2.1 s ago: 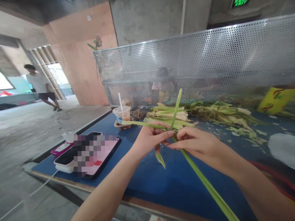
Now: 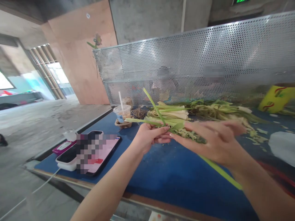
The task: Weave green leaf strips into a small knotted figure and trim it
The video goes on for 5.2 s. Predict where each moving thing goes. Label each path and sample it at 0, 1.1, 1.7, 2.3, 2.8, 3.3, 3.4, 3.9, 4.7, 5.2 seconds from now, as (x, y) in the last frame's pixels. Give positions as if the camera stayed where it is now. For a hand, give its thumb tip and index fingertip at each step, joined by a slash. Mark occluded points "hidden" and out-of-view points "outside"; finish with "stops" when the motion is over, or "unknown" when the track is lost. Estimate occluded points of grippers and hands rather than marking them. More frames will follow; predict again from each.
woven green leaf strips: (170, 127) (184, 135) (176, 136) (188, 149) (185, 145) (184, 140) (184, 139) (183, 140) (181, 143) (177, 142)
left hand: (172, 129)/(170, 128) (186, 141)/(188, 142) (186, 147)/(184, 153) (192, 151)/(194, 161) (188, 147)/(189, 159) (184, 143)/(180, 152) (183, 142)/(178, 152) (183, 142)/(179, 152) (183, 141)/(175, 153) (177, 147)/(173, 153)

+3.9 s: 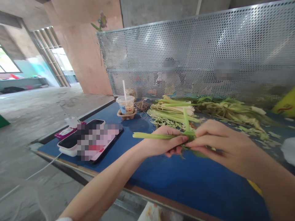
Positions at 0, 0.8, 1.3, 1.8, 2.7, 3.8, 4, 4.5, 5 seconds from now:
woven green leaf strips: (190, 137) (188, 139) (184, 138) (183, 133) (180, 125) (182, 126) (180, 125) (196, 126) (206, 125)
left hand: (190, 138)/(184, 149) (191, 138)/(181, 149) (183, 143)/(177, 150) (181, 128)/(173, 139) (175, 123)/(171, 130) (192, 129)/(176, 134) (190, 128)/(176, 133) (186, 143)/(189, 121) (182, 125)/(179, 127)
right hand: (196, 146)/(190, 148) (192, 145)/(185, 150) (187, 147)/(174, 141) (190, 140)/(184, 132) (188, 138)/(194, 144) (197, 121)/(195, 125) (204, 120)/(204, 125) (189, 126)/(181, 117) (195, 124)/(196, 124)

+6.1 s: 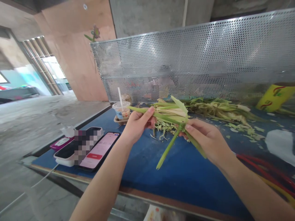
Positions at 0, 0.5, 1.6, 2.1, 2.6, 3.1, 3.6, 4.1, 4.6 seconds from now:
woven green leaf strips: (183, 126) (184, 127) (186, 130) (182, 127) (185, 129) (187, 133) (168, 122) (169, 125) (178, 132)
left hand: (159, 109)/(158, 122) (179, 124)/(184, 126) (177, 121)/(177, 134) (169, 117)/(167, 131) (187, 126)/(186, 131) (192, 133)/(191, 139) (174, 124)/(174, 124) (176, 125)/(175, 131) (178, 124)/(180, 121)
right hand: (182, 128)/(180, 132) (177, 131)/(175, 131) (180, 129)/(184, 132) (181, 127)/(181, 135) (184, 124)/(183, 126) (190, 122)/(189, 122) (180, 134)/(178, 126) (197, 130)/(195, 138) (182, 137)/(172, 133)

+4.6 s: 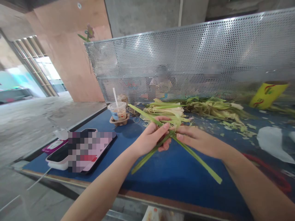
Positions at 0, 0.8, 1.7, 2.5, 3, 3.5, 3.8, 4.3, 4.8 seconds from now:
woven green leaf strips: (171, 132) (179, 126) (178, 126) (179, 129) (182, 130) (181, 130) (182, 125) (176, 126) (179, 132)
left hand: (171, 124)/(174, 121) (179, 136)/(169, 122) (166, 121)/(163, 130) (179, 129)/(179, 135) (181, 133)/(180, 130) (177, 133)/(165, 116) (179, 134)/(171, 123) (179, 134)/(176, 128) (183, 136)/(186, 134)
right hand: (175, 136)/(167, 133) (177, 122)/(177, 128) (174, 126)/(171, 134) (180, 124)/(179, 127) (187, 120)/(186, 122) (176, 131)/(178, 133) (177, 125)/(177, 128) (179, 124)/(175, 120) (180, 128)/(178, 127)

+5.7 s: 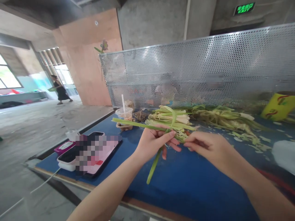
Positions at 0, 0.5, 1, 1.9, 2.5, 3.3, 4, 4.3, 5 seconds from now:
woven green leaf strips: (172, 131) (175, 133) (147, 131) (167, 132) (175, 134) (178, 137) (178, 140) (178, 139) (178, 144)
left hand: (178, 133)/(176, 136) (175, 129)/(179, 138) (164, 138)/(162, 141) (172, 130)/(175, 127) (177, 133)/(178, 133) (179, 140)/(176, 145) (185, 145)/(178, 147) (181, 144)/(178, 148) (184, 150)/(182, 153)
right hand: (186, 143)/(186, 145) (184, 134)/(181, 125) unknown

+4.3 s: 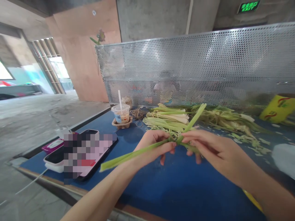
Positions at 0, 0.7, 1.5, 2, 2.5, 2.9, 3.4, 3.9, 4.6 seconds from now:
woven green leaf strips: (177, 141) (178, 146) (175, 150) (170, 147) (175, 139) (183, 144) (187, 155) (184, 154) (182, 148)
left hand: (181, 146)/(177, 150) (185, 154)/(182, 156) (186, 172)/(182, 165) (190, 150)/(186, 155) (180, 140)/(179, 150) (186, 147)/(177, 158) (189, 156)/(193, 165) (183, 149)/(179, 161) (180, 144)/(174, 155)
right hand: (193, 145)/(182, 141) (179, 144)/(180, 145) (191, 148)/(174, 151) (185, 147)/(175, 149) (185, 146)/(174, 138) (182, 135)/(174, 128) (184, 125)/(160, 122) (197, 156)/(186, 157) (194, 149)/(188, 153)

